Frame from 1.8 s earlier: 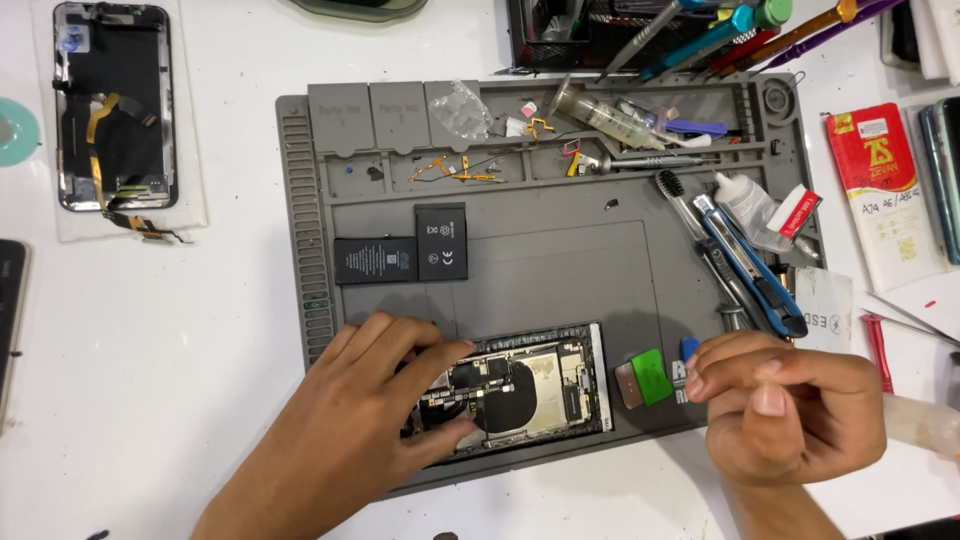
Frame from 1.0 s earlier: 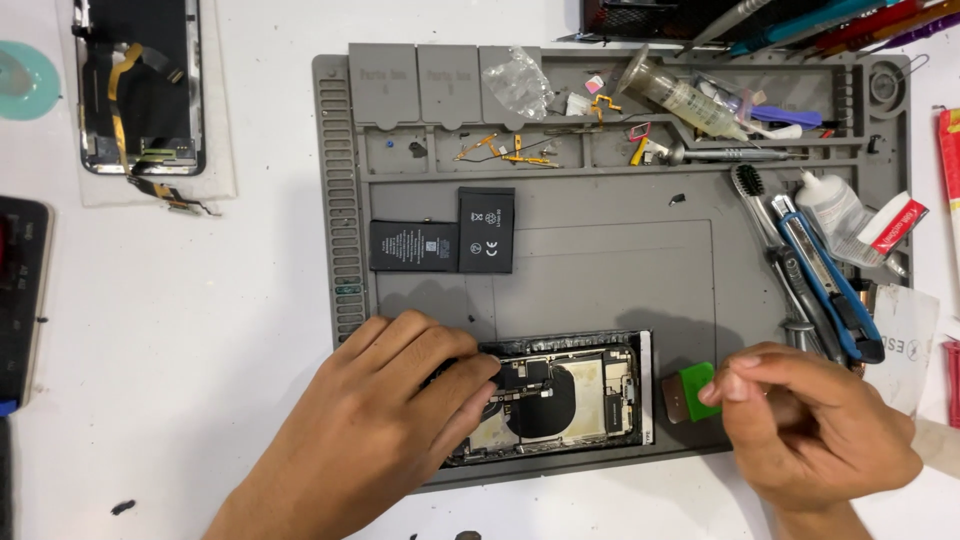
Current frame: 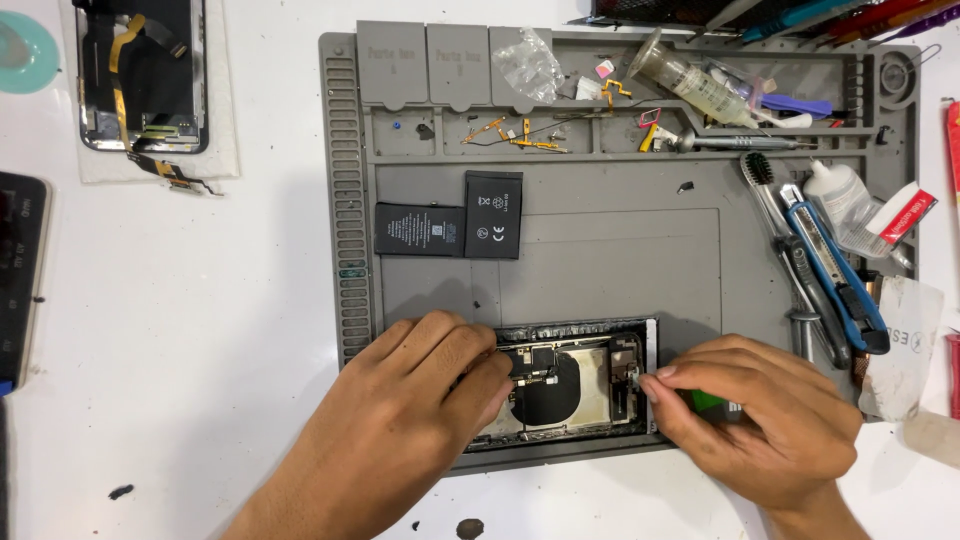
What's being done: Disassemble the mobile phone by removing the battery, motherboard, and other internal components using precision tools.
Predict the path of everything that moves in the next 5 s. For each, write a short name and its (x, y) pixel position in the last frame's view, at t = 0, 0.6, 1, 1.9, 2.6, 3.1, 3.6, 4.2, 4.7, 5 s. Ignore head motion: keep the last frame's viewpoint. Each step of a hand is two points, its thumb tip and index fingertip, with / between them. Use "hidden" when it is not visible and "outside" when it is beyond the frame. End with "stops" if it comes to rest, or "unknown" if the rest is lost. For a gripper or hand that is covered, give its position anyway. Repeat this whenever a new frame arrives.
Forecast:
phone logic board: (525, 364) (529, 388) (526, 372) (478, 363) (478, 363) (488, 339) (492, 335) (491, 333) (493, 332) (505, 323)
left hand: (499, 373)/(492, 371) (531, 429)/(510, 423) (534, 425)/(518, 421) (370, 393)/(325, 308) (439, 349)/(447, 323) (446, 374)/(456, 322) (444, 382)/(461, 328) (452, 369)/(465, 322) (466, 375)/(466, 325) (468, 352)/(456, 337)
right hand: (642, 364)/(671, 370) (610, 431)/(609, 434) (595, 523)/(581, 380) outside (539, 380)/(548, 366) (477, 380)/(499, 372) (465, 372)/(492, 377) (476, 376)/(482, 371) (479, 377)/(502, 381) (484, 358)/(507, 365)

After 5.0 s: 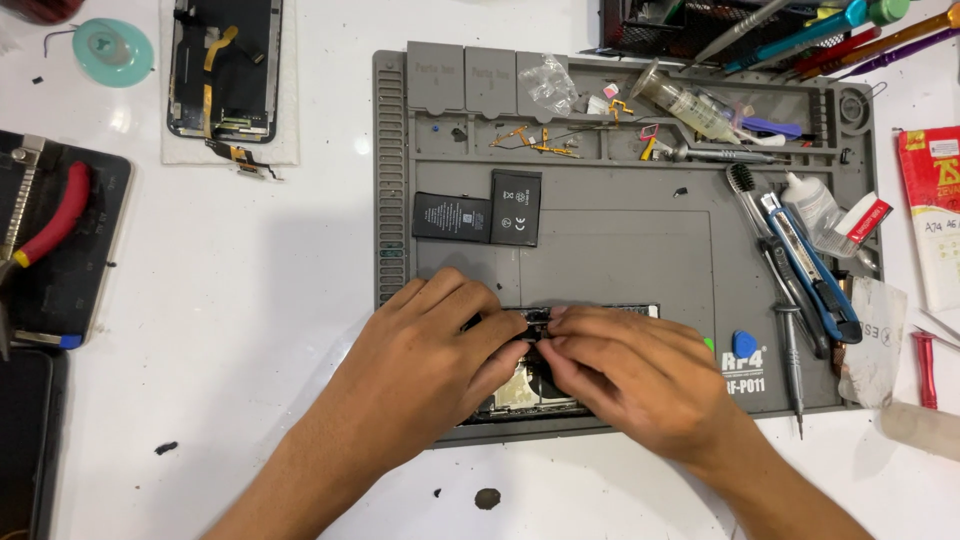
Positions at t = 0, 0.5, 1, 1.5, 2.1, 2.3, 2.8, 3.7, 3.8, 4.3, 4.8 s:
left hand: (523, 340)/(511, 328) (514, 316)/(512, 322) (521, 319)/(518, 321) (507, 332)/(512, 323) (478, 337)/(516, 326) (530, 350)/(525, 324) (524, 331)/(524, 331) (513, 373)/(498, 363) (515, 371)/(503, 359) (525, 371)/(513, 344) (495, 359)/(490, 363)
right hand: (542, 343)/(563, 349) (645, 309)/(666, 320) (587, 399)/(593, 306) (603, 373)/(607, 305) (669, 368)/(736, 332) (711, 454)/(759, 452) (666, 345)/(692, 337) (548, 370)/(554, 363) (552, 371)/(552, 369) (559, 374)/(561, 373) (542, 371)/(549, 361)

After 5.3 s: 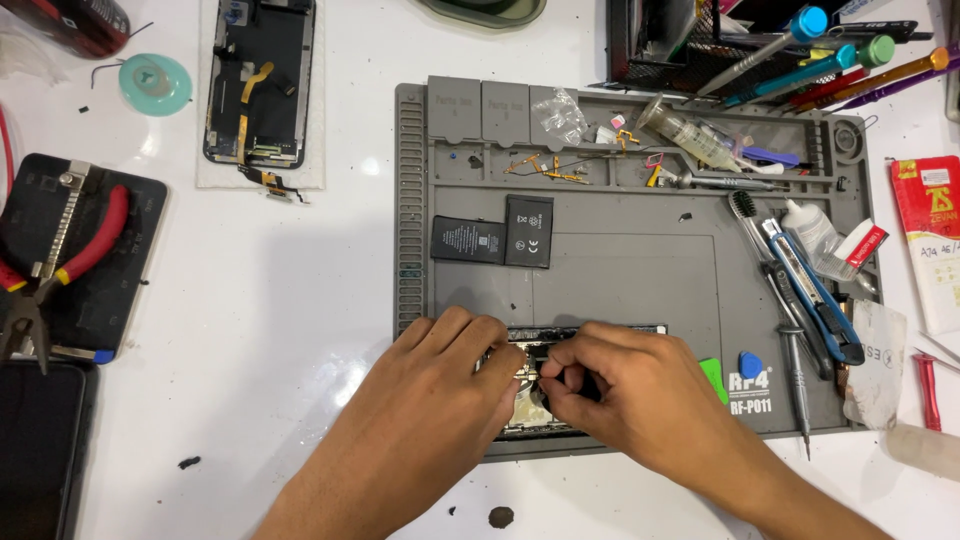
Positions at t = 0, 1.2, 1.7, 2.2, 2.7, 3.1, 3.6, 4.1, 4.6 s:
phone logic board: (528, 360) (523, 360) (521, 356) (521, 356) (515, 355) (521, 354) (511, 362) stops
left hand: (507, 375)/(501, 379) (489, 386)/(506, 365) (487, 382)/(505, 360) (481, 379)/(500, 366) (480, 375)/(501, 363) (478, 376)/(500, 358) (448, 364)/(485, 359) (447, 364)/(487, 356) (451, 366)/(484, 378)
right hand: (556, 387)/(553, 381) (547, 377)/(543, 376) (528, 381)/(530, 382) (526, 376)/(528, 380) (522, 373)/(529, 375) (526, 383)/(529, 382) (525, 362)/(533, 360) (522, 369)/(527, 357) (524, 373)/(535, 361)

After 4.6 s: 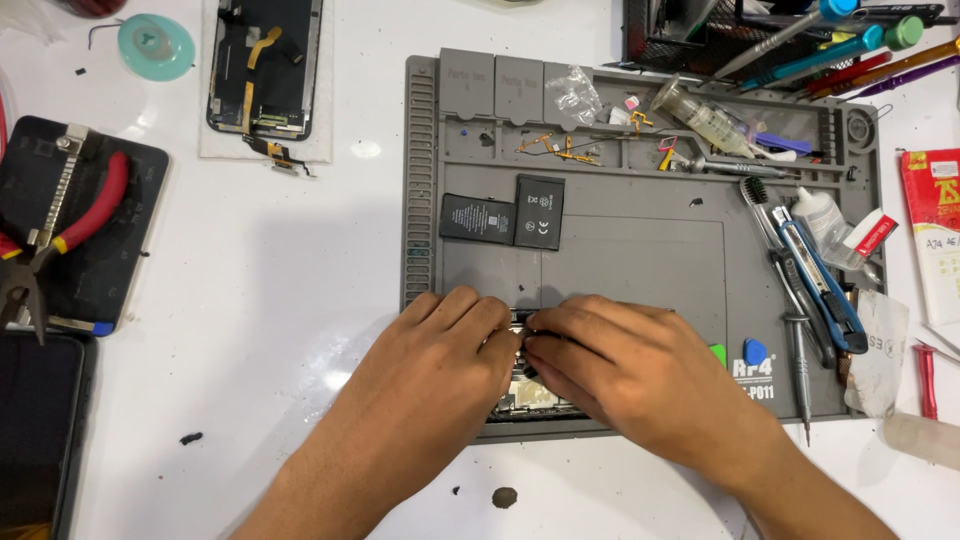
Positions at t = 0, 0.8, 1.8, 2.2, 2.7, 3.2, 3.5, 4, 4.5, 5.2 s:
phone logic board: (521, 345) (516, 347) (516, 342) (512, 342) (515, 342) (514, 350) (526, 350) (544, 337) stops
left hand: (454, 350)/(488, 363) (460, 349)/(473, 381) (461, 358)/(491, 364) (450, 360)/(480, 379) (457, 361)/(489, 371) (469, 362)/(488, 377) (465, 362)/(482, 386) (465, 363)/(495, 382) (482, 353)/(490, 367) (477, 349)/(505, 351)
right hand: (529, 358)/(541, 346) (520, 356)/(542, 349) (518, 359)/(541, 350) (519, 360)/(536, 352) (521, 359)/(540, 355) (514, 375)/(527, 354) (556, 352)/(559, 340) (577, 411)/(593, 321) stops

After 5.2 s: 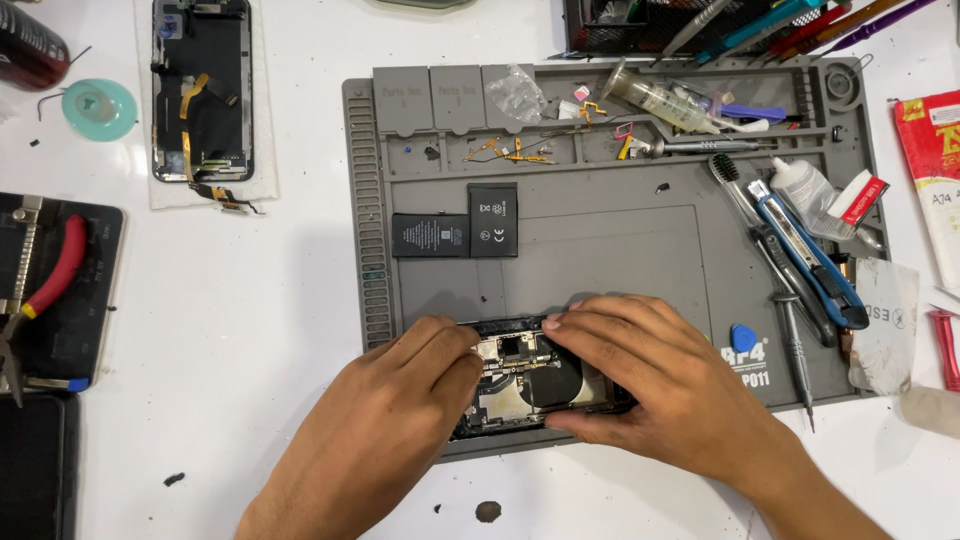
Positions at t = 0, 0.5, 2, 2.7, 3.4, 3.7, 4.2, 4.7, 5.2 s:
left hand: (434, 375)/(463, 374) (466, 376)/(458, 386) (475, 381)/(487, 346) (485, 369)/(485, 339) (487, 362)/(489, 330) (485, 357)/(486, 333) (480, 354)/(486, 334) (488, 360)/(481, 343) (475, 361)/(461, 375)

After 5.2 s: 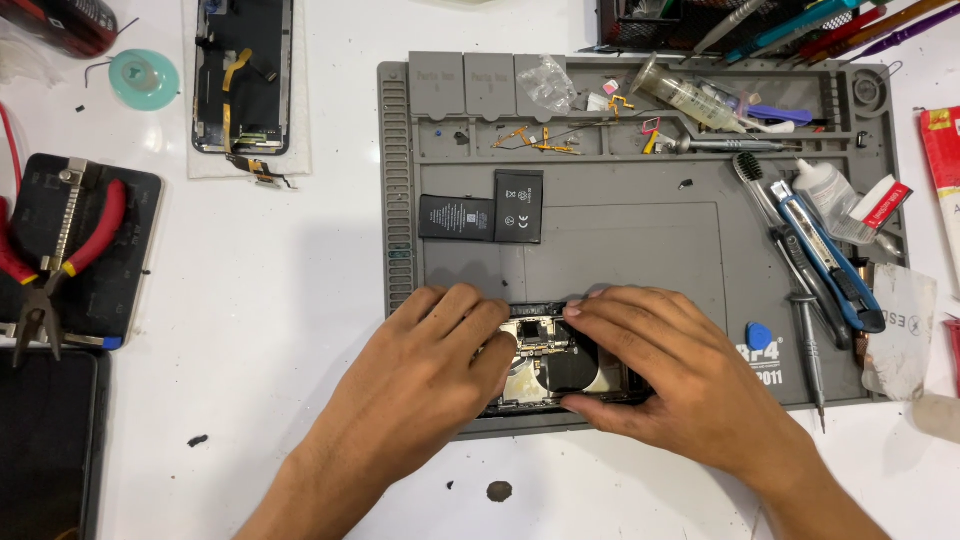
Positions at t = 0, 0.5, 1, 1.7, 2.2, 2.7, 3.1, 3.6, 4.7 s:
phone logic board: (528, 333) (530, 335) (525, 340) (533, 336) (520, 363) hidden hidden hidden hidden
gray precision screwdriver: (811, 357) (811, 357) (805, 363) (832, 309) (599, 337) (560, 379) (558, 376) (577, 339) (556, 343)
left hand: (499, 345)/(484, 358) (504, 352)/(496, 350) (496, 362)/(496, 332) (509, 365)/(503, 328) (561, 396)/(568, 327) (564, 384)/(563, 374) (555, 372)/(569, 362) (513, 343)/(544, 314) (531, 348)/(548, 328)
right hand: (560, 402)/(571, 315) (590, 402)/(599, 308) (798, 368)/(816, 343) (829, 332)/(847, 301) (609, 364)/(650, 255) (555, 402)/(580, 314) (546, 395)/(574, 305) (575, 349)/(636, 323) (548, 352)/(589, 335)

